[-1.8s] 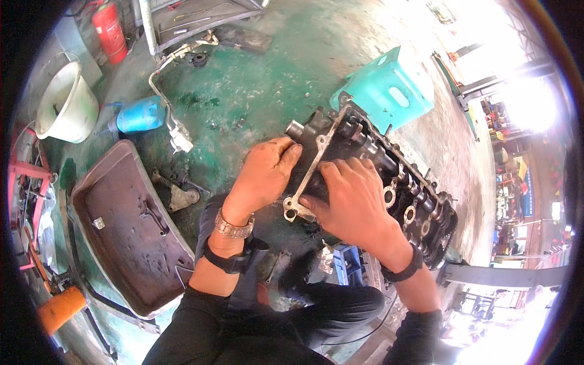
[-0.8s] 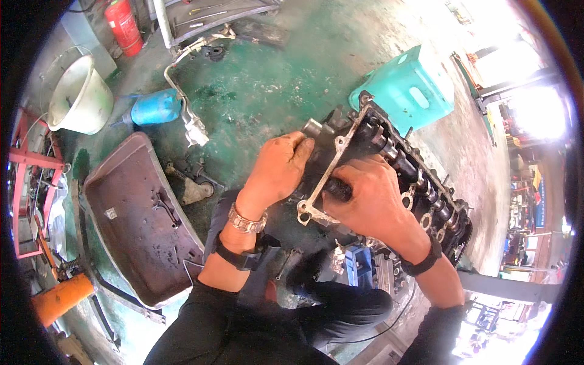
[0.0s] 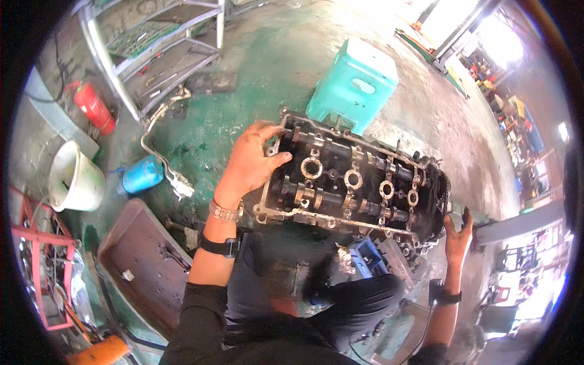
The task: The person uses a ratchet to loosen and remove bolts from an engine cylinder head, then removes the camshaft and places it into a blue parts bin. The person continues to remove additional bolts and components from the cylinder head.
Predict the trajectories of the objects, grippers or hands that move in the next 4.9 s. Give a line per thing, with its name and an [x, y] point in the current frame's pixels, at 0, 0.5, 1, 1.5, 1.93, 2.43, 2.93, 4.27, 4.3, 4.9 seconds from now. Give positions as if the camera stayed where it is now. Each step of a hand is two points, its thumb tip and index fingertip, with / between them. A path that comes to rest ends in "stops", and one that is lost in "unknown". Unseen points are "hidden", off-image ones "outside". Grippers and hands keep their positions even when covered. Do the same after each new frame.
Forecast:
engine cylinder head with camshafts: [356, 180] [357, 186] [365, 186] stops
left hand: [287, 155]/[280, 131] [286, 158]/[282, 123] [275, 151]/[287, 122] [262, 145]/[281, 124] [260, 140]/[275, 121] [266, 142]/[279, 126] [271, 143]/[283, 128] [273, 208]/[275, 172] [272, 209]/[275, 172] [270, 209]/[278, 177]
right hand: [447, 216]/[467, 205] [426, 216]/[441, 206] [430, 213]/[437, 206] [428, 213]/[437, 206] [427, 213]/[436, 206] [426, 213]/[435, 205] [431, 215]/[438, 207] stops

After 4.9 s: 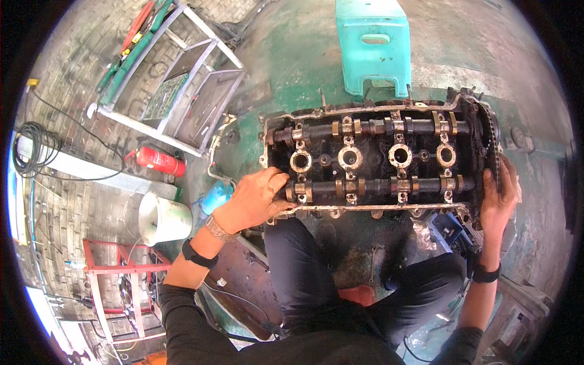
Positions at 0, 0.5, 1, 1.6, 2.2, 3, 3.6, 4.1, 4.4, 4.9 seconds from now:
engine cylinder head with camshafts: [376, 159] [376, 158] [387, 156] [395, 154] [392, 152] [389, 156] [386, 155] stops
left hand: [289, 207]/[286, 177] [291, 207]/[284, 180] [284, 217]/[283, 175] [280, 217]/[280, 174] [279, 213]/[273, 178] [284, 215]/[282, 183] [290, 213]/[283, 185] stops
right hand: [491, 170]/[497, 157] [490, 170]/[497, 156] [483, 171]/[493, 158] [480, 172]/[492, 157] [479, 172]/[493, 159] [483, 174]/[494, 160] [483, 170]/[494, 158] [482, 171]/[494, 159] [481, 170]/[493, 158] [487, 163]/[491, 159]

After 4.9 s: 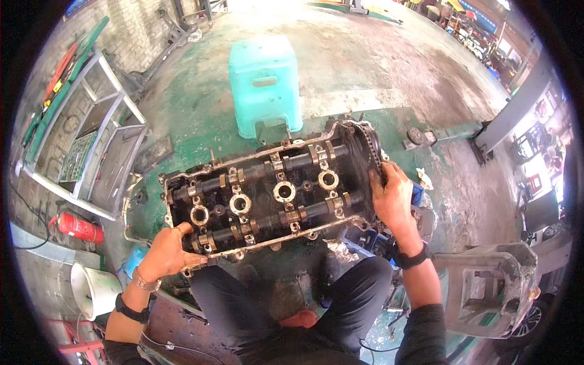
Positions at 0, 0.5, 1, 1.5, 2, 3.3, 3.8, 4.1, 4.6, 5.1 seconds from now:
engine cylinder head with camshafts: [272, 194] [267, 198] [266, 198] [268, 198] [265, 194] [268, 206] [273, 206] stops
left hand: [202, 261]/[193, 235] [208, 261]/[194, 235] [210, 259]/[195, 231] [208, 255]/[194, 229] [214, 253]/[200, 225] [213, 289]/[206, 267] [221, 272]/[222, 259] [227, 265]/[222, 256] [161, 248]/[159, 242] [159, 211]/[162, 216]
right hand: [374, 173]/[378, 168] [377, 173]/[380, 167] [380, 170]/[383, 163] [381, 164]/[386, 156] [385, 160]/[391, 155] [401, 217]/[406, 196] [391, 207]/[398, 187] [434, 281]/[445, 264] [398, 330]/[398, 329] [251, 271]/[251, 272]

